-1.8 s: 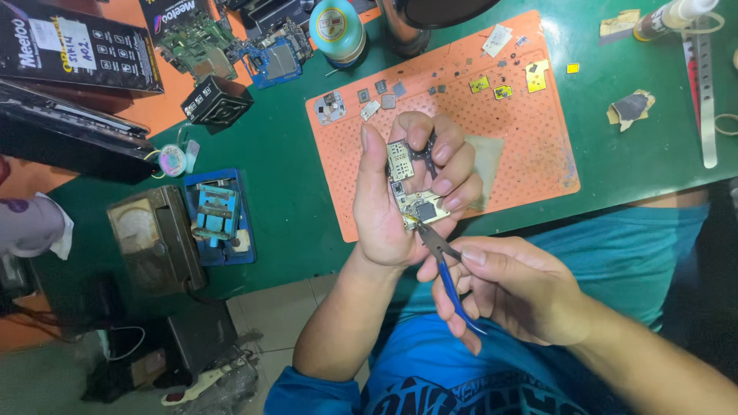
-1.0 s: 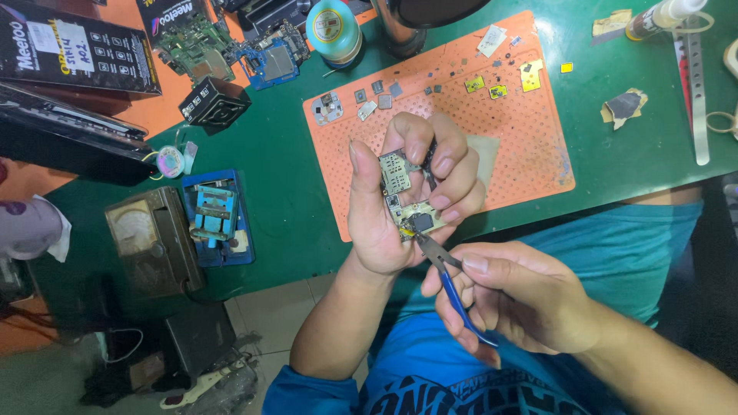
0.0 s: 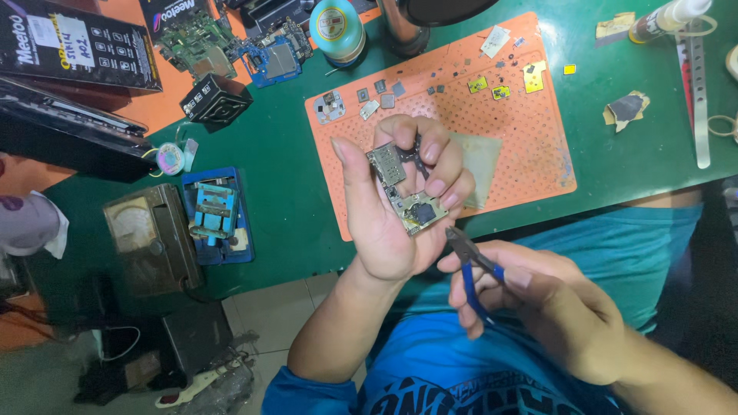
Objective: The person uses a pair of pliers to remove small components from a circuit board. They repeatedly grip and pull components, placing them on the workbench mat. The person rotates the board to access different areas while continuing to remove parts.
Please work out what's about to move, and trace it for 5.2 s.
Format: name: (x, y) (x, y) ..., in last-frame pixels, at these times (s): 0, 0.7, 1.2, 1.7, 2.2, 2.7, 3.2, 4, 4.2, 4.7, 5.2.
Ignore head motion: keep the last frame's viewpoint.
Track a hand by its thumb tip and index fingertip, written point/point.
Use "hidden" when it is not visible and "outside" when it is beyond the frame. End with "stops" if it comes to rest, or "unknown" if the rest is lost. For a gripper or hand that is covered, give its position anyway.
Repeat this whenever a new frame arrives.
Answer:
small phone circuit board: (404, 191) (418, 194) (412, 178) (394, 174) (396, 183) (403, 192) (413, 207) (396, 188) (420, 207) (404, 199) (411, 207)
blue-handled cutting pliers: (473, 265) (462, 267) (549, 249) (541, 260) (489, 278) (467, 262) (464, 247) (478, 246) (473, 246) (464, 248) (462, 249)
left hand: (339, 142)/(406, 154) (363, 138)/(421, 154) (374, 118)/(408, 133) (359, 119)/(399, 139) (361, 124)/(401, 144) (369, 135)/(405, 154) (388, 147)/(424, 165) (419, 179)/(417, 176) (399, 162)/(413, 172) (375, 138)/(412, 162) (387, 151)/(415, 167)
right hand: (509, 273)/(444, 273) (485, 272)/(442, 294) (528, 268)/(540, 294) (539, 285)/(552, 267) (493, 317)/(456, 271) (476, 284)/(440, 233) (450, 259)/(462, 230) (459, 245)/(483, 238) (452, 245)/(477, 236) (450, 253)/(462, 227) (449, 255)/(460, 235)

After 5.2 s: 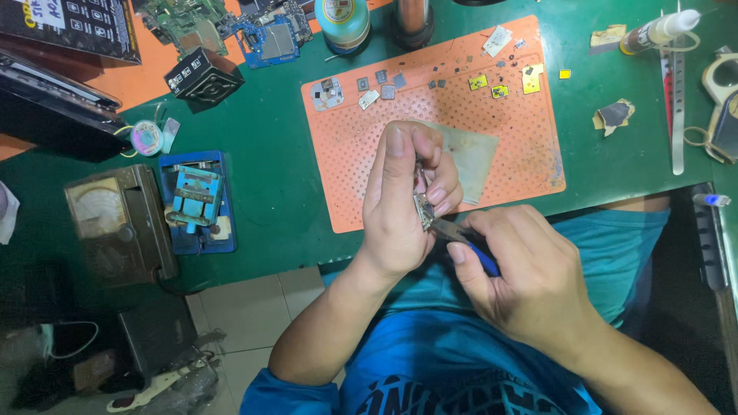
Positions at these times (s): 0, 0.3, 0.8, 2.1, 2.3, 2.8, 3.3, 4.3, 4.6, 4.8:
small phone circuit board: (422, 196) (425, 201) (429, 207) (410, 215) (410, 217) (393, 205) (389, 225) (392, 232) stops
blue-handled cutting pliers: (467, 242) (471, 245) (474, 248) (464, 258) (464, 258) (471, 267) (447, 304) (438, 292) (441, 288) (443, 283)
left hand: (402, 137)/(427, 156) (402, 142)/(428, 159) (406, 155)/(431, 163) (370, 171)/(404, 179) (374, 182)/(404, 182) (356, 180)/(379, 157) (355, 193)/(388, 177) (359, 207)/(395, 203) (371, 207)/(405, 207) (371, 213)/(406, 207)
right hand: (455, 247)/(464, 228) (456, 248)/(469, 231) (461, 253)/(473, 237) (455, 262)/(463, 236) (456, 265)/(461, 239) (482, 290)/(462, 255) (440, 325)/(419, 311) (444, 278)/(416, 318) (448, 277)/(436, 314) (450, 275)/(439, 315)

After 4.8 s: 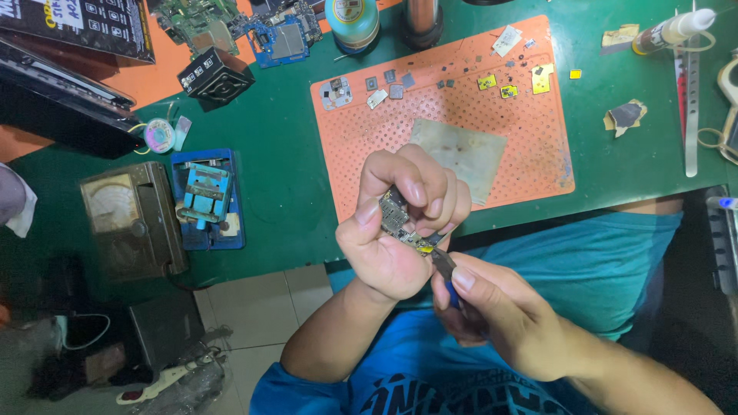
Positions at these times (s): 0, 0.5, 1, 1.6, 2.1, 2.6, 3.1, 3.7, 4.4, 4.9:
blue-handled cutting pliers: (450, 280) (461, 278) (452, 288) (451, 288) (456, 280) (453, 272) (463, 284) (452, 295) (458, 287) (454, 279)
left hand: (380, 207)/(414, 202) (371, 192)/(398, 186) (335, 168)/(378, 198) (343, 158)/(384, 182) (359, 187)/(400, 207) (357, 200)/(400, 219) (346, 172)/(378, 189) (366, 168)/(407, 182) (378, 173)/(424, 178) (372, 176)/(417, 177)
right hand: (457, 272)/(446, 312) (477, 281)/(429, 296) (473, 282)/(417, 295) (468, 281)/(423, 302) (469, 279)/(458, 312) (463, 287)/(444, 303) (488, 291)/(436, 296) (473, 290)/(417, 300) (469, 287)/(445, 309) (462, 297)/(442, 280)

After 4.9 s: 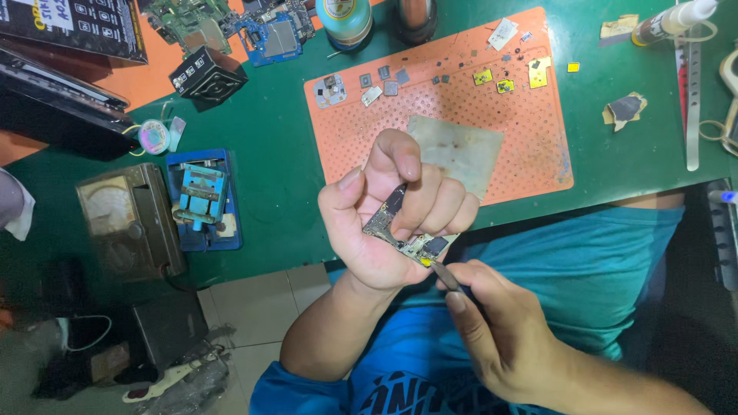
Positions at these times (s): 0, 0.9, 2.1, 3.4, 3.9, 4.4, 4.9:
small phone circuit board: (401, 234) (400, 239) (398, 237) (372, 250) (388, 271) (428, 237) (439, 217)
blue-handled cutting pliers: (450, 280) (454, 293) (450, 281) (502, 247) (477, 222) (550, 178) (578, 192)
left hand: (361, 179)/(407, 181) (360, 182)/(405, 184) (339, 192)/(373, 183) (331, 212)/(323, 185) (234, 243)/(319, 173) (401, 237)/(430, 189) (404, 216)/(450, 163)
right hand: (458, 300)/(438, 281) (464, 297)/(433, 311) (446, 291)/(453, 261) (475, 259)/(476, 234) (440, 259)/(447, 222) (543, 195)/(526, 168) (603, 199)/(532, 175)

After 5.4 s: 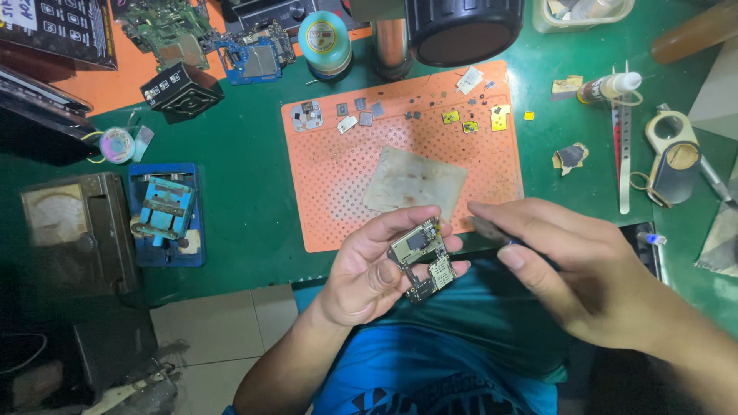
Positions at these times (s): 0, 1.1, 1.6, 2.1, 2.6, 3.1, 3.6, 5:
small phone circuit board: (422, 259) (424, 289) (416, 279) (416, 277) (433, 272) (427, 262) (429, 268) (422, 276)
blue-handled cutting pliers: (494, 234) (477, 262) (479, 250) (475, 263) (497, 253) (468, 241) (477, 251) (467, 257)
left hand: (394, 269)/(430, 213) (395, 299)/(445, 245) (381, 265)/(440, 232) (387, 258)/(448, 235) (421, 279)/(441, 225) (406, 277)/(431, 212) (410, 278)/(433, 219) (396, 268)/(440, 225)
right hand: (511, 257)/(479, 210) (492, 280)/(471, 265) (490, 270)/(465, 250) (488, 281)/(468, 264) (495, 267)/(484, 245) (473, 258)/(464, 229) (476, 264)/(471, 245) (482, 271)/(457, 266)

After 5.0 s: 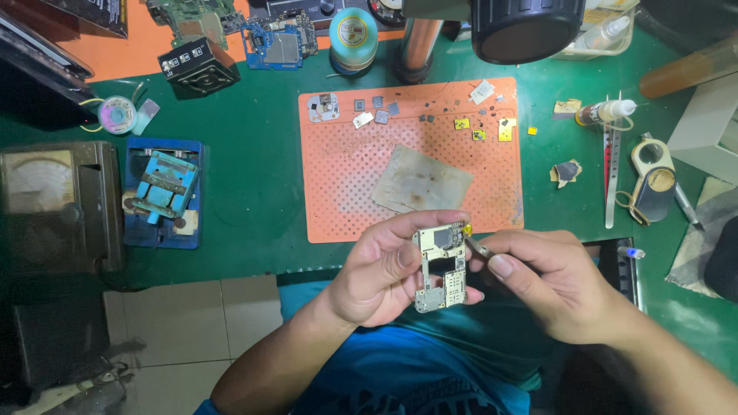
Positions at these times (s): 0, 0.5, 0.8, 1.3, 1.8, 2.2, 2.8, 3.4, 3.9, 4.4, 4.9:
small phone circuit board: (441, 265) (445, 261) (449, 259) (447, 264) (452, 265) (450, 267) (434, 281) (438, 259) (457, 257) stops
blue-handled cutting pliers: (482, 250) (481, 244) (487, 244) (481, 246) (485, 246) (482, 246) (486, 258) (474, 242) (481, 239) (481, 236) (481, 229)
left hand: (418, 254)/(458, 219) (426, 256)/(457, 213) (433, 264)/(458, 210) (427, 259)/(459, 215) (434, 277)/(457, 217) (434, 278)/(455, 218) (417, 270)/(459, 237) (417, 264)/(438, 207) (436, 270)/(452, 211) (440, 265)/(455, 211) (441, 252)/(457, 208)
right hand: (498, 263)/(470, 260) (493, 256)/(475, 247) (488, 253)/(480, 237) (494, 264)/(472, 241) (491, 261)/(478, 240) (491, 265)/(477, 242) (499, 269)/(473, 258) (494, 259)/(468, 237) (497, 251)/(471, 238) (492, 248)/(471, 239) (493, 242)/(482, 233)

